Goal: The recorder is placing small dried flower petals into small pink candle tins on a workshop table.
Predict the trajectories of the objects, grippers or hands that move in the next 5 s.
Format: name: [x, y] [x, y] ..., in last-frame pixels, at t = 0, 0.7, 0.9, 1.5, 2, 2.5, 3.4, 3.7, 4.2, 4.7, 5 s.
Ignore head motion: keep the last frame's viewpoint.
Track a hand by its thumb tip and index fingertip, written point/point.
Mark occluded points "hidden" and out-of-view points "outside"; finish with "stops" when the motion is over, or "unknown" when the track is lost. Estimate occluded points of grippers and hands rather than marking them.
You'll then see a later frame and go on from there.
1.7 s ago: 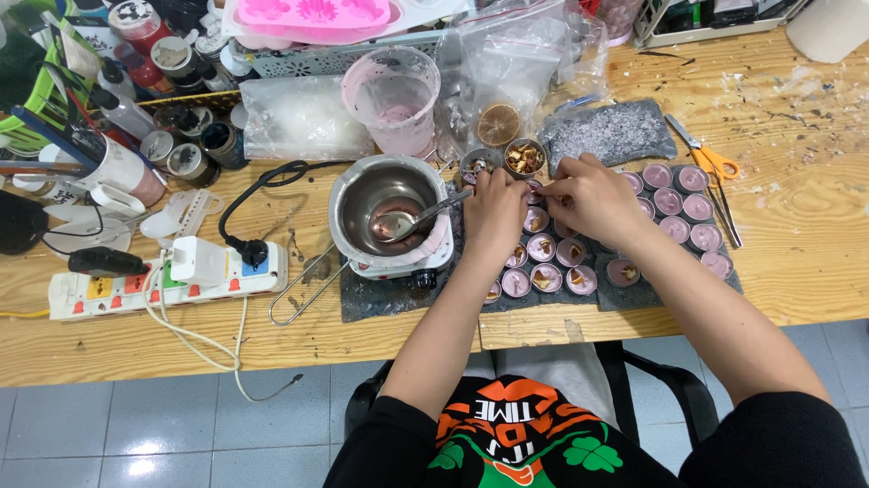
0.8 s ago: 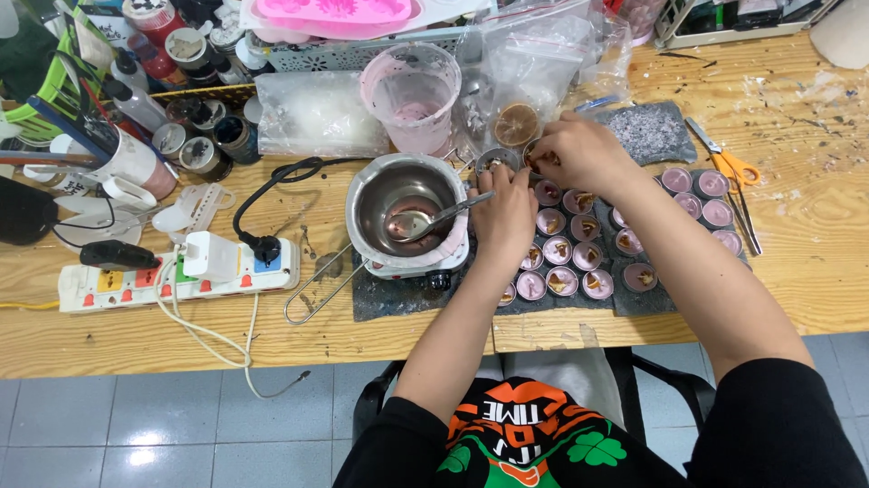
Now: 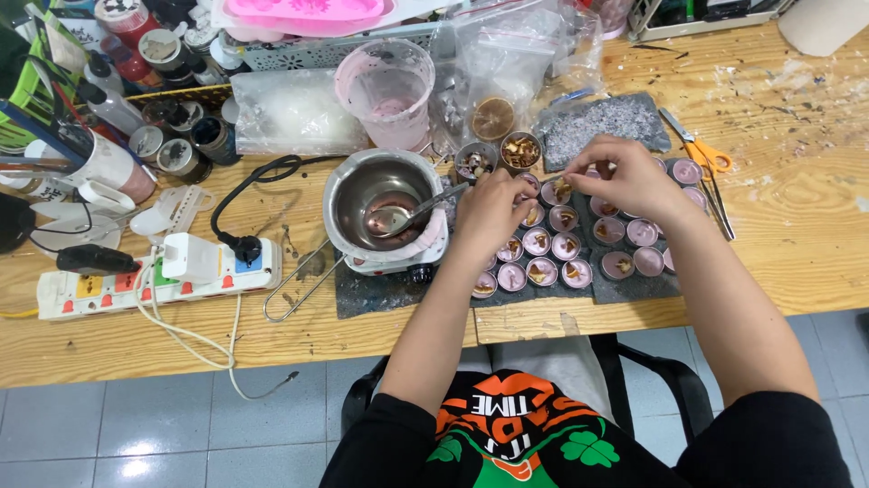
yellow dried petal: [562, 175] [653, 170] [647, 167] [639, 167] [636, 169] [637, 170] hidden hidden hidden hidden hidden
yellow dried petal: hidden hidden hidden hidden hidden hidden hidden hidden [522, 157] [531, 150] [538, 145]
left hand: [535, 205]/[531, 197] [600, 198]/[603, 180] [627, 189]/[627, 177] [631, 180]/[625, 169] [623, 174]/[619, 167] [621, 175]/[619, 169] [511, 181]/[508, 157] [508, 185]/[505, 157] [519, 173]/[512, 151] [521, 161]/[522, 149] [521, 163]/[519, 152]
right hand: [570, 182]/[567, 175] [657, 174]/[660, 164] [653, 173]/[653, 162] [647, 172]/[650, 164] [647, 175]/[648, 166] [650, 189]/[642, 177] [536, 166]/[532, 153] [514, 166]/[520, 157] [532, 156]/[533, 153] [541, 155]/[535, 144] [545, 145]/[537, 149]

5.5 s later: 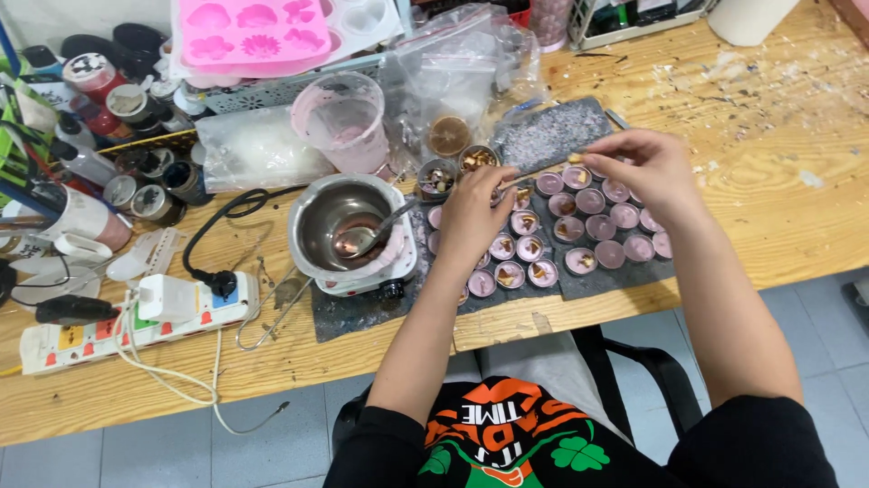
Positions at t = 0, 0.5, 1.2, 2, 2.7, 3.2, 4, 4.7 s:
yellow dried petal: [574, 159] [626, 186] [609, 199] [608, 204] hidden hidden hidden hidden
left hand: [515, 192]/[512, 173] [602, 207]/[601, 191] [598, 199]/[592, 191] [600, 198]/[596, 191] [471, 194]/[475, 165] [470, 193]/[470, 161] [485, 182]/[475, 168] [479, 175]/[472, 173]
right hand: [589, 162]/[591, 151] [638, 187]/[636, 178] [619, 202]/[614, 193] [626, 214]/[618, 205] [526, 177]/[520, 169] [485, 177]/[483, 169] [496, 165]/[492, 159] [500, 157]/[488, 151]

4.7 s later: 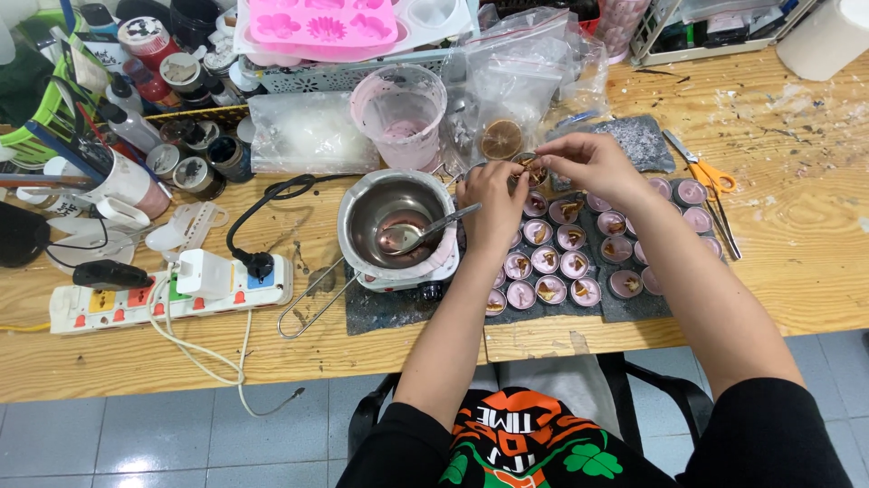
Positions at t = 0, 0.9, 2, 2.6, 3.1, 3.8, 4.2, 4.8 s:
small brown dried petal: hidden hidden hidden hidden [537, 159] [545, 186] [525, 229] [514, 232]
left hand: [525, 177]/[517, 174] [520, 190]/[517, 175] [519, 188]/[518, 172] [522, 203]/[511, 183] [528, 198]/[514, 178] [527, 206]/[525, 192] [524, 265]/[516, 228] [517, 263]/[504, 229]
right hand: [549, 161]/[537, 154] [539, 172]/[540, 167] [525, 174]/[527, 163] [528, 177]/[530, 167] [541, 168]/[539, 160] [554, 191]/[550, 187] [534, 234]/[535, 223] [524, 239]/[523, 228]

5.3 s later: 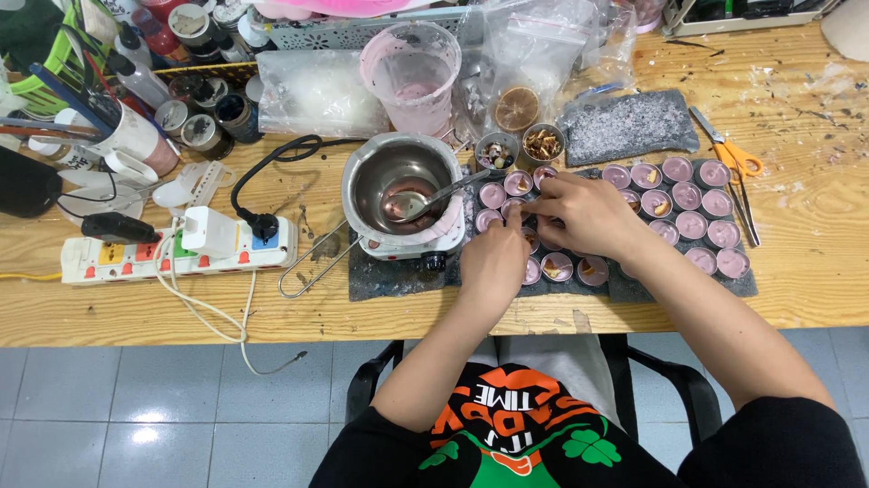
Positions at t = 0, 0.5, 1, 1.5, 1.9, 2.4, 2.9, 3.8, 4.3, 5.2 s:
dark brown dried petal: hidden hidden hidden hidden [557, 135] [568, 142] [536, 232] [503, 248] stops
left hand: [520, 240]/[511, 204] [526, 235]/[518, 205] [554, 204]/[543, 163] [551, 201]/[540, 167] [548, 195]/[538, 164] [540, 186]/[538, 159] [503, 266]/[498, 239] [495, 279]/[497, 257] [499, 282]/[499, 259] [498, 269]/[496, 244]
right hand: [541, 218]/[528, 209] [563, 197]/[553, 185] [559, 149]/[557, 138] [562, 143]/[563, 134] [567, 145]/[564, 133] [574, 147]/[574, 142] [549, 233]/[545, 227] [515, 254]/[513, 246] [518, 261]/[503, 249] [527, 262]/[514, 249]

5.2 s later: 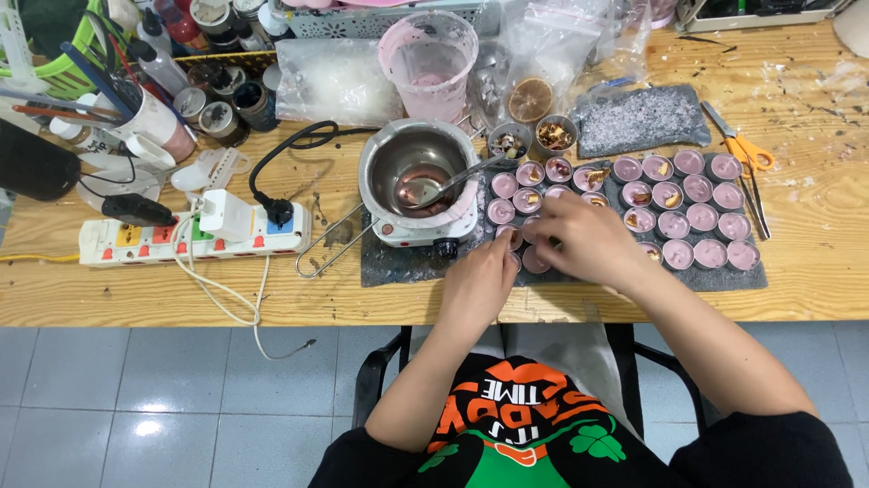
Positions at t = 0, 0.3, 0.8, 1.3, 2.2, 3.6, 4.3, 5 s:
golden dried petal: hidden hidden hidden [577, 125] [525, 180] [507, 200] stops
left hand: [510, 254]/[508, 230] [541, 223]/[537, 194] [533, 228]/[523, 198] [543, 216]/[531, 190] [536, 237]/[520, 200] [520, 234]/[495, 201] stops
right hand: [540, 247]/[526, 234] [587, 141]/[578, 129] [572, 134]/[571, 126] [582, 132]/[585, 126] [536, 182]/[532, 172] [514, 205]/[512, 196] [524, 219]/[507, 204] [530, 224]/[513, 205]

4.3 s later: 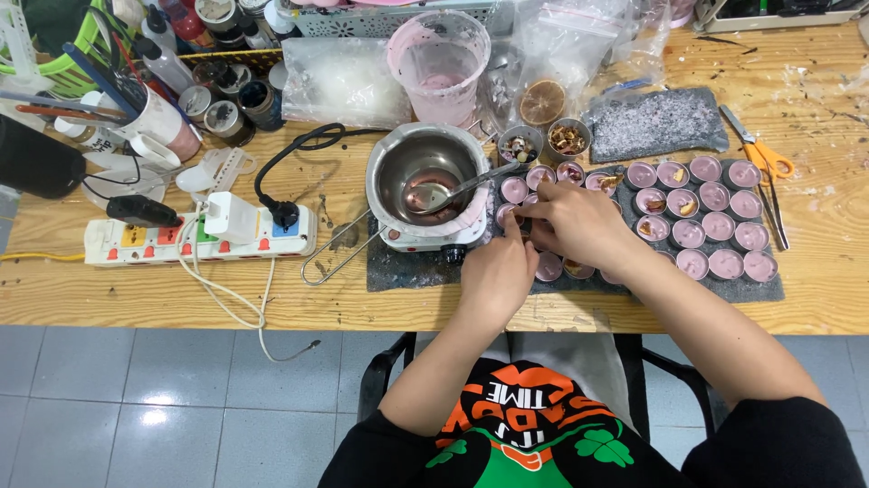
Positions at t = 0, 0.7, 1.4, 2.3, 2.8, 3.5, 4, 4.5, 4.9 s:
thin tan dried petal: hidden hidden hidden [585, 130] [585, 175] [520, 197] [524, 198] [515, 197] hidden
left hand: [530, 246]/[503, 211] [534, 246]/[505, 211] [578, 209]/[552, 173] [573, 202]/[552, 172] [582, 186]/[577, 176] [547, 267]/[543, 258] [549, 263]/[542, 253] [571, 244]/[560, 226] [575, 201]/[560, 159]
right hand: [536, 229]/[518, 213] [541, 234]/[524, 214] [578, 148]/[576, 135] [597, 140]/[592, 130] [598, 188]/[593, 169] [528, 206]/[520, 197] [538, 210]/[529, 201] [607, 134]/[595, 123] [585, 151]/[578, 140]

